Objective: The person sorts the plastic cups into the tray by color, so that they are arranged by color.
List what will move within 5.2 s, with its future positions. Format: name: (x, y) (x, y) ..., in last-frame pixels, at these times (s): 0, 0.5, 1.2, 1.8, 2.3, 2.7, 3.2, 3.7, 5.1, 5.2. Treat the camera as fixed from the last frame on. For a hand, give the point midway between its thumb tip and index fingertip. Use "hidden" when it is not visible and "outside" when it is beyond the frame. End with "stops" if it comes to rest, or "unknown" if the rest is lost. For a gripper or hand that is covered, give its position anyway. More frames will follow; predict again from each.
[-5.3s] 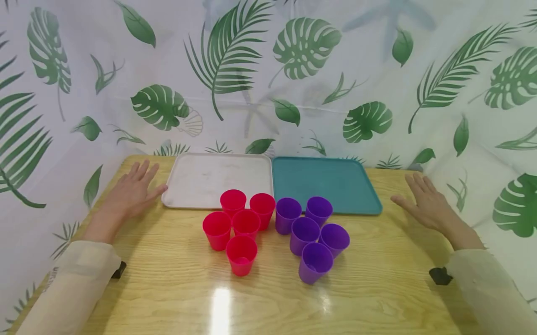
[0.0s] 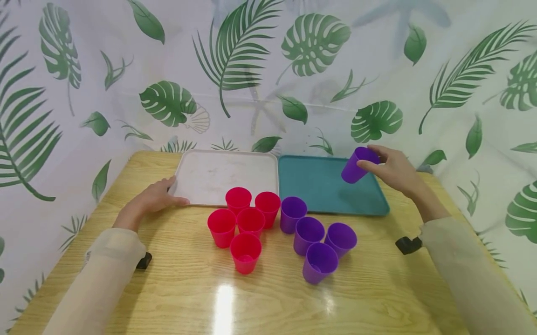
purple plastic cup: (358, 165) (359, 152) (362, 147) (357, 155) (354, 159) stops
right hand: (363, 157) (363, 144) (368, 140) (364, 149) (364, 153) (373, 142) (368, 151) (358, 174) (336, 225) (336, 226)

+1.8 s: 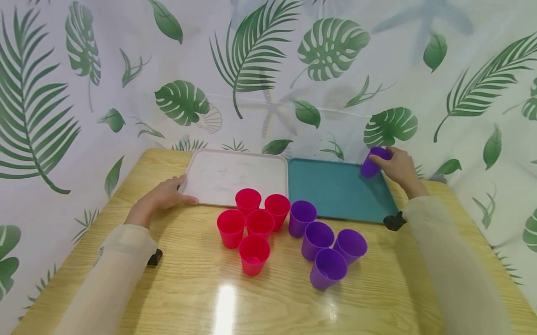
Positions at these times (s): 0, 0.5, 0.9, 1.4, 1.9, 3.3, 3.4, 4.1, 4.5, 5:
purple plastic cup: (350, 246) (350, 246) (350, 246) (350, 246) (350, 246) (350, 246) (350, 246) (352, 245) (361, 230) (369, 199)
right hand: (376, 154) (376, 158) (386, 148) (382, 157) (371, 181) (347, 231) (346, 232) (348, 233) (359, 216) (367, 188)

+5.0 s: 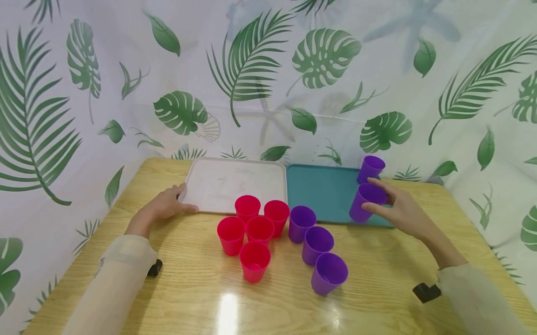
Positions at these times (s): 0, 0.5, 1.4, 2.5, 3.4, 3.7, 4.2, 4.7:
purple plastic cup: (367, 202) (367, 181) (350, 165) (340, 170) stops
right hand: (364, 191) (366, 171) (351, 156) (342, 161) (345, 165) (343, 182) (339, 212) (339, 237)

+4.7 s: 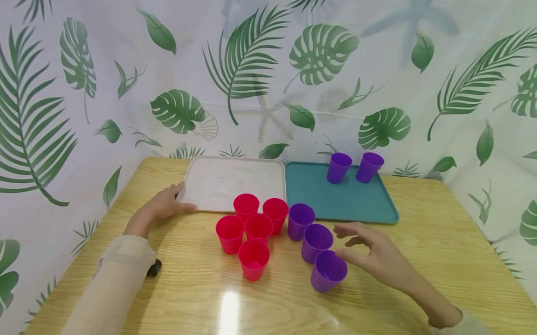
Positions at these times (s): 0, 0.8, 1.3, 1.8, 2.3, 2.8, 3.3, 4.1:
purple plastic cup: (328, 271) (328, 271) (329, 271) (352, 252) (374, 206) (370, 172) (335, 158) (311, 163)
right hand: (337, 234) (332, 254) (328, 260) (350, 236) (375, 194) (371, 162) (338, 149) (316, 154)

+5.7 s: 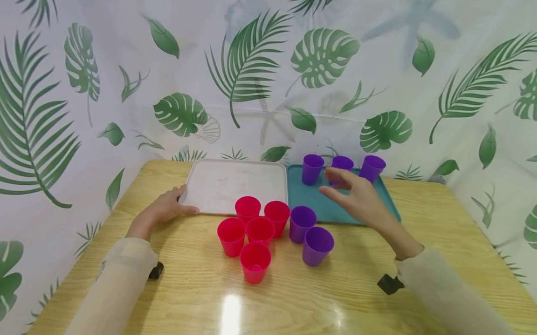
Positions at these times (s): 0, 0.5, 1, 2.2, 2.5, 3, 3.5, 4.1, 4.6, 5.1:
purple plastic cup: (317, 246) (317, 246) (317, 246) (317, 245) (318, 245) (318, 246) (331, 245) (341, 217) (344, 189) (339, 181)
right hand: (326, 179) (335, 206) (337, 216) (321, 232) (320, 232) (321, 233) (332, 229) (341, 203) (345, 178) (342, 171)

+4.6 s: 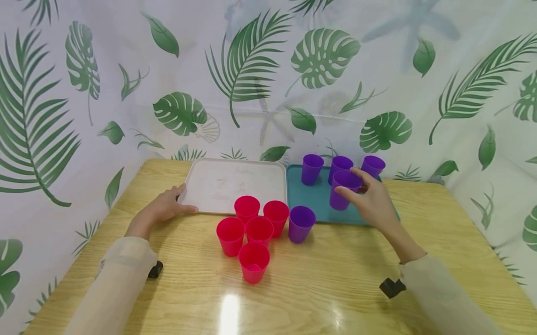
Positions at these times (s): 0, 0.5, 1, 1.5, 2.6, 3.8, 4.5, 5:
purple plastic cup: (344, 189) (339, 182) (328, 184) stops
right hand: (345, 178) (342, 171) (332, 174) (332, 175) (341, 185) (305, 211) (306, 212) (313, 211)

